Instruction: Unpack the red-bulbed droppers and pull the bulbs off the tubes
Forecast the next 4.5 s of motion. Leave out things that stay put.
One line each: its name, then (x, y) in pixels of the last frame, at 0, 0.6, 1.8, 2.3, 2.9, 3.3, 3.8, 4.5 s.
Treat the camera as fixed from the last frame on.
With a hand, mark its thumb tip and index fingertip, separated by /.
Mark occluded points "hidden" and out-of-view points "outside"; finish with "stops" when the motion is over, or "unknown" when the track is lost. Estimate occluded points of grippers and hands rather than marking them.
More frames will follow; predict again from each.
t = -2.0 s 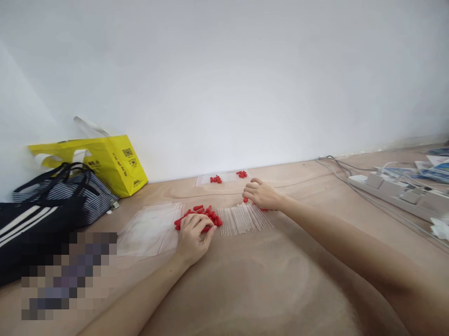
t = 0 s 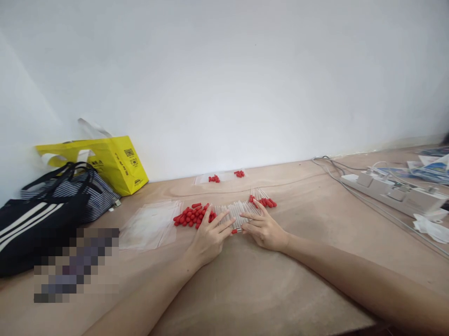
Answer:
clear dropper tube: (241, 231) (254, 210) hidden hidden hidden hidden hidden hidden
red rubber bulb: (234, 231) (207, 217) (185, 198) hidden hidden hidden hidden hidden
clear dropper tube: hidden hidden hidden (255, 193) (248, 203) (239, 219) (239, 224) (238, 228)
red rubber bulb: hidden hidden hidden (253, 199) (240, 213) (227, 223) (231, 225) (231, 230)
left hand: (226, 231)/(236, 234) (205, 220)/(211, 214) (189, 198)/(187, 202) (222, 235)/(223, 239) (227, 230)/(230, 221) (225, 225)/(228, 223) (231, 225)/(235, 221) (230, 229)/(233, 231)
right hand: (248, 229)/(242, 233) (258, 208)/(252, 207) (262, 188)/(261, 190) (250, 198)/(253, 202) (244, 199)/(250, 200) (244, 220)/(245, 219) (244, 224)/(235, 224) (249, 226)/(239, 231)

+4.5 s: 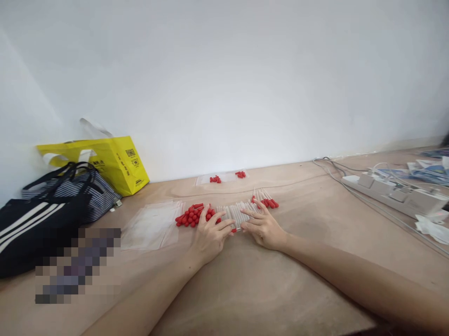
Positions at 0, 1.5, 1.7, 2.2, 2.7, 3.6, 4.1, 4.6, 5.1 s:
clear dropper tube: (240, 229) (253, 206) (252, 209) hidden hidden hidden hidden hidden hidden
red rubber bulb: (233, 231) (187, 202) (179, 205) (171, 208) hidden hidden hidden hidden hidden
clear dropper tube: hidden hidden hidden hidden (273, 195) (236, 216) (238, 225) stops
left hand: (232, 229)/(235, 232) (187, 205)/(190, 201) (179, 207)/(178, 204) (179, 204)/(179, 209) (225, 243)/(232, 244) (231, 228)/(232, 219) (230, 227)/(235, 223) (231, 229)/(234, 228) (222, 228)/(229, 230)
right hand: (251, 226)/(241, 231) (257, 209)/(252, 209) (256, 212)/(252, 210) (270, 194)/(270, 194) (269, 198)/(272, 201) (231, 221)/(234, 220) (244, 226)/(236, 226) (247, 226)/(239, 229) (245, 228)/(240, 231)

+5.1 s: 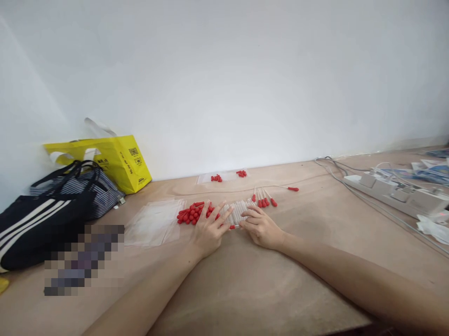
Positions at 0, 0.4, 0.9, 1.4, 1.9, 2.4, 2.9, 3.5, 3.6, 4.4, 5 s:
clear dropper tube: (239, 226) (238, 227) (254, 213) (250, 206) hidden hidden hidden hidden hidden hidden hidden
red rubber bulb: (232, 227) (231, 227) (208, 218) (194, 209) (200, 197) hidden hidden hidden hidden hidden hidden
clear dropper tube: (282, 187) (282, 187) (282, 187) (282, 187) (281, 187) (281, 186) (250, 218) (235, 210) (236, 213) (236, 225) (238, 227)
red rubber bulb: (293, 189) (293, 189) (293, 189) (293, 189) (293, 189) (267, 208) (242, 225) (222, 220) (222, 221) (229, 226) (230, 229)
left hand: (222, 226)/(229, 228) (220, 227)/(228, 229) (208, 222)/(211, 220) (194, 210)/(199, 202) (199, 201)/(198, 200) (188, 202)/(188, 203) (236, 226)/(237, 218) (223, 222)/(224, 222) (224, 222)/(225, 223) (230, 227)/(233, 222) (223, 228)/(229, 231)
right hand: (245, 226)/(240, 229) (244, 228)/(239, 230) (259, 217)/(254, 216) (254, 205)/(249, 209) (270, 190)/(268, 192) (288, 189)/(285, 187) (249, 220)/(251, 219) (259, 236)/(254, 199) (255, 231)/(252, 197) (240, 226)/(239, 226) (243, 228)/(244, 232)

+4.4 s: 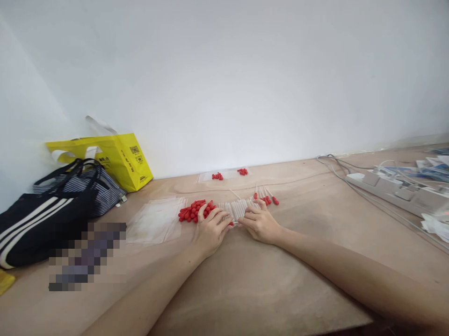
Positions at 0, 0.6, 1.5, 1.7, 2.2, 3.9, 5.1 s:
clear dropper tube: (237, 223) (239, 226) (251, 209) hidden hidden hidden hidden
red rubber bulb: (230, 224) (231, 227) (195, 200) (189, 204) (183, 205) hidden hidden
left hand: (231, 225)/(234, 220) (224, 226)/(230, 229) (197, 205)/(194, 199) (194, 206)/(192, 205) (185, 209)/(182, 208) (231, 224)/(235, 220) (232, 228)/(233, 226)
right hand: (241, 224)/(240, 224) (244, 226)/(245, 230) (250, 200)/(252, 203) (240, 191)/(243, 192) unknown

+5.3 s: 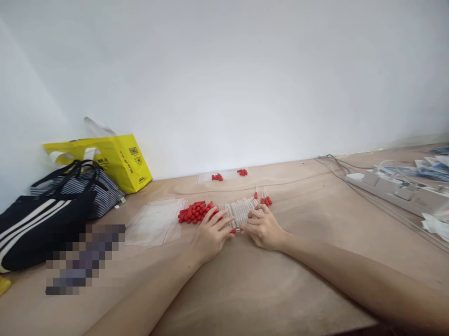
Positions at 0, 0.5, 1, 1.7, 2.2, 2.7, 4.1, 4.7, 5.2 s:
clear dropper tube: (239, 230) (239, 232) (256, 207) hidden hidden hidden hidden hidden hidden
red rubber bulb: (233, 231) (233, 233) (212, 222) (204, 198) hidden hidden hidden hidden hidden
clear dropper tube: hidden hidden hidden hidden hidden hidden (239, 231) (258, 205) (252, 200)
red rubber bulb: hidden hidden hidden hidden hidden hidden (232, 231) (208, 212) (199, 197)
left hand: (232, 232)/(233, 232) (231, 232)/(232, 235) (211, 225)/(216, 221) (204, 201)/(201, 201) (216, 214)/(214, 219) (222, 225)/(220, 229) (226, 230)/(233, 231) (207, 218)/(213, 210) (200, 200)/(196, 199)
right hand: (243, 229)/(242, 231) (245, 229)/(244, 233) (258, 206)/(252, 205) (257, 197)/(255, 195) (266, 193)/(268, 195) unknown

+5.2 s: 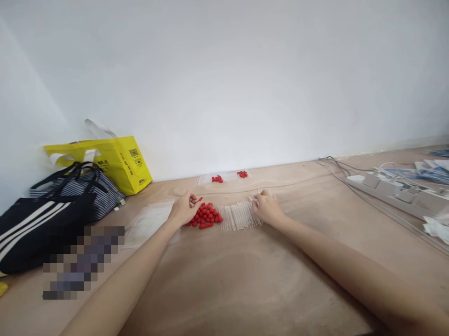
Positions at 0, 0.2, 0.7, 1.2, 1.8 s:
red-bulbed dropper: hidden hidden hidden (276, 197) (236, 224)
left hand: (200, 203)/(196, 201) (202, 201)/(198, 199) (203, 204)/(201, 208) (214, 218)/(213, 222) (228, 227)/(231, 224)
right hand: (255, 202)/(255, 203) (269, 192)/(268, 193) (270, 200)/(274, 205) (268, 194)/(271, 199) (244, 226)/(242, 225)

